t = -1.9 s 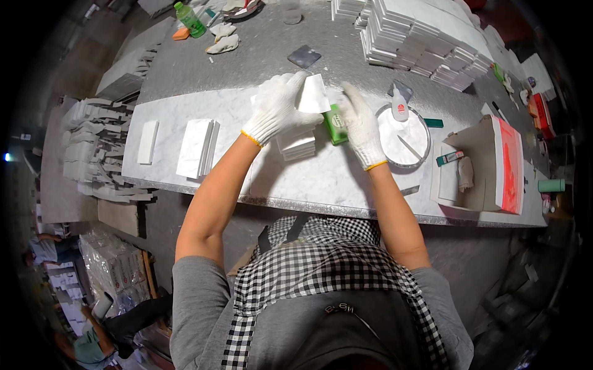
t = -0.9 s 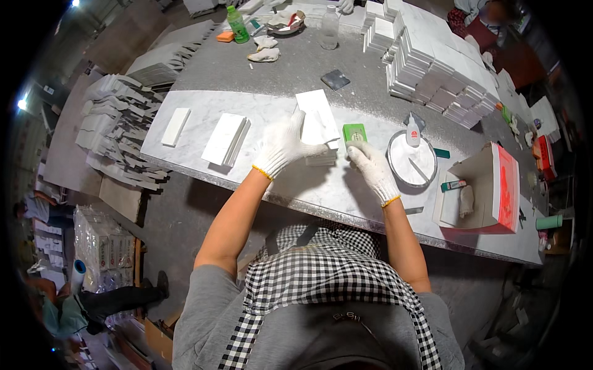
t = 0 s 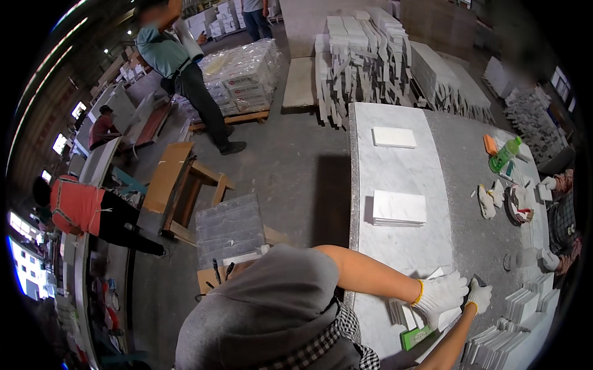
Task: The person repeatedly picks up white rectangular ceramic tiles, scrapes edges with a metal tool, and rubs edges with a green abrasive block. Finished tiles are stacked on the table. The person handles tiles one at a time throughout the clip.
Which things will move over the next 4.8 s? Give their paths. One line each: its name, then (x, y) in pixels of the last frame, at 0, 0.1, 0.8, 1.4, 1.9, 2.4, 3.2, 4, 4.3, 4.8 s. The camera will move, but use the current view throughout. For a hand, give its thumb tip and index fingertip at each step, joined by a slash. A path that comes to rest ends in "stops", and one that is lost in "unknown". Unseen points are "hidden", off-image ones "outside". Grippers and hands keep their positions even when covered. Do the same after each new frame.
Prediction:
dark gray sanding pad: (476, 282) (477, 294) (445, 329) (451, 322) (436, 332) (451, 323) (449, 322) (467, 323) (458, 330) (454, 332)
left hand: (431, 324)/(444, 302) (431, 331)/(446, 310) (426, 323)/(450, 303) (426, 321)/(453, 306) (424, 322)/(450, 306) (425, 322)/(452, 307) (425, 319)/(453, 306) (423, 320)/(453, 304) (422, 322)/(450, 306) (434, 326)/(458, 302)
right hand: (475, 282)/(490, 287) (478, 292)/(490, 297) (429, 339)/(444, 324) (434, 336)/(451, 320) (421, 342)/(437, 327) (435, 335)/(452, 320) (431, 336)/(450, 321) (456, 331)/(475, 321) (454, 326)/(473, 330) (460, 328)/(463, 322)

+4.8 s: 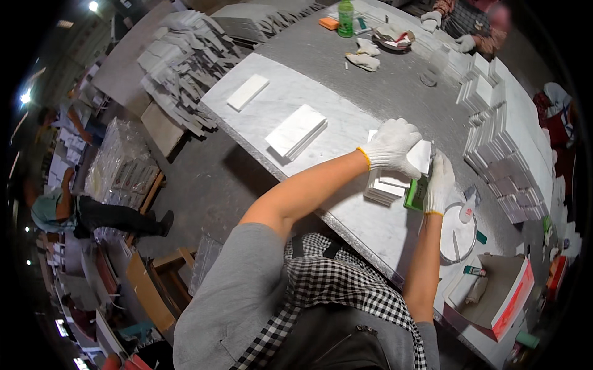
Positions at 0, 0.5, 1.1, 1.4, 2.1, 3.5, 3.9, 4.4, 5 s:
white rectangular tile: (414, 154) (309, 119) (296, 127) (298, 123) (299, 121) (296, 128) stops
white rectangular tile: (395, 178) (395, 178) (395, 178) (395, 178) (395, 178) (400, 159) (410, 181) (395, 208) (402, 206)
left hand: (416, 176)/(413, 143) (332, 124)/(314, 115) (326, 127)/(306, 105) (325, 129)/(307, 108) (330, 122)/(305, 103) (386, 182)/(379, 153) (390, 179)/(385, 160) (393, 192)/(393, 181) (376, 166)/(380, 162)
right hand: (439, 155)/(437, 150) (416, 201)/(421, 189) (397, 208)/(402, 196) (396, 207)/(400, 194) (397, 205)/(401, 194) (408, 174)/(401, 175) (411, 203)/(405, 198) (390, 231)/(389, 221) (395, 228)/(398, 220)

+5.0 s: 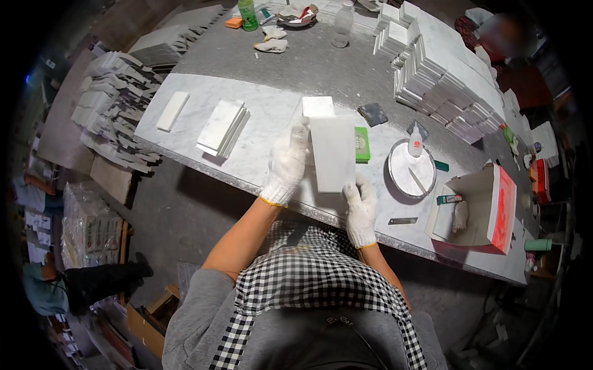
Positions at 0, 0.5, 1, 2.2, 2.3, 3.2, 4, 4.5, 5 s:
white rectangular tile: (334, 154) (321, 137) (317, 160) (324, 145) (324, 145) (306, 142) (325, 166) (316, 172) (287, 135)
left hand: (301, 130)/(307, 127) (377, 215)/(381, 163) (338, 126)/(319, 115) (324, 160)/(319, 152) (324, 162)/(318, 156) (267, 119)/(319, 118) (291, 130)/(342, 146) (286, 122)/(319, 124) (240, 119)/(294, 107)
right hand: (346, 184)/(347, 176) (349, 178)/(346, 174) (340, 176)/(335, 170) (344, 174)/(338, 163) (343, 173)/(338, 164) (325, 178)/(350, 150) (336, 120)/(364, 94) (301, 133)/(323, 98) (318, 160)/(342, 134)

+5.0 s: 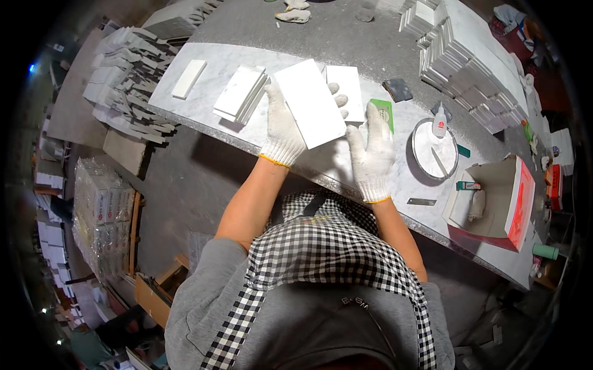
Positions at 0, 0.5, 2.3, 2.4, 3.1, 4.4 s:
green abrasive block: (382, 115) (382, 115) (382, 115) (382, 115) (393, 97) (378, 96)
white rectangular tile: (309, 103) (307, 101) (325, 111) (329, 108) (346, 99) (345, 101)
left hand: (261, 83)/(318, 74) (258, 83)/(315, 73) (302, 84)/(306, 91) (305, 81)/(306, 92) (358, 107)/(344, 74) (361, 123)/(349, 87)
right hand: (342, 130)/(367, 105) (329, 132)/(333, 127) (359, 118)/(354, 118) (363, 110)/(358, 112) (377, 115)/(389, 103) (375, 116)/(382, 99)

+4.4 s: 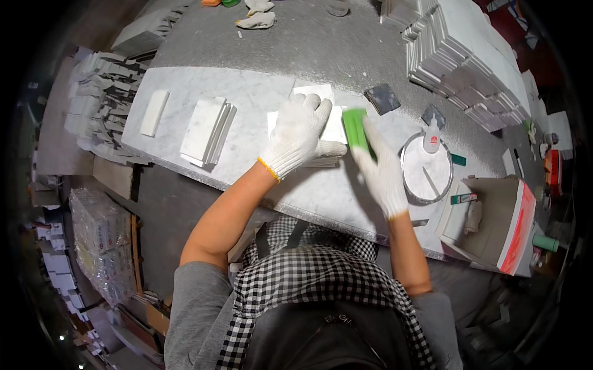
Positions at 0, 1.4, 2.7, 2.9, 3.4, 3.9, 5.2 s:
green abrasive block: (356, 129) (356, 105) (381, 123) (381, 123) (381, 123) (381, 123) (363, 114)
white rectangular tile: (320, 127) (326, 125) (325, 119) (323, 120) (319, 116) (308, 114) (336, 120)
left hand: (340, 150)/(323, 108) (340, 146)/(325, 110) (335, 142)/(319, 109) (336, 138)/(319, 108) (336, 141)/(322, 99) (281, 131)/(281, 127) (329, 145)/(338, 102)
right hand: (356, 143)/(364, 117) (355, 123)/(358, 103) (345, 118)/(362, 99) (332, 109)/(347, 96) (336, 85)/(333, 93) (337, 118)/(338, 119) (360, 122)/(371, 105)

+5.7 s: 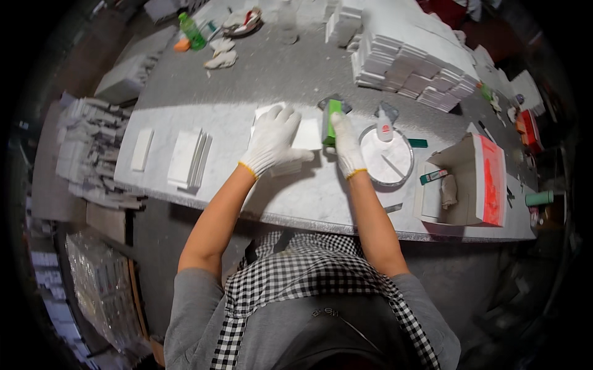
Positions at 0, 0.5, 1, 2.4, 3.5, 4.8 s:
green abrasive block: (332, 122) (322, 109) (330, 132) (327, 142) (330, 110) (324, 129)
white rectangular tile: (298, 134) (298, 137) (301, 138) (300, 138) (302, 136) (300, 169)
left hand: (311, 156)/(297, 118) (309, 156)/(301, 124) (310, 154)/(301, 128) (308, 157)/(299, 127) (314, 158)/(303, 123) (316, 195)/(301, 149)
right hand: (332, 116)/(335, 115) (319, 116)/(334, 99) (325, 138)/(336, 122) (320, 147)/(339, 125) (340, 121)/(342, 111) (326, 123)/(294, 119)

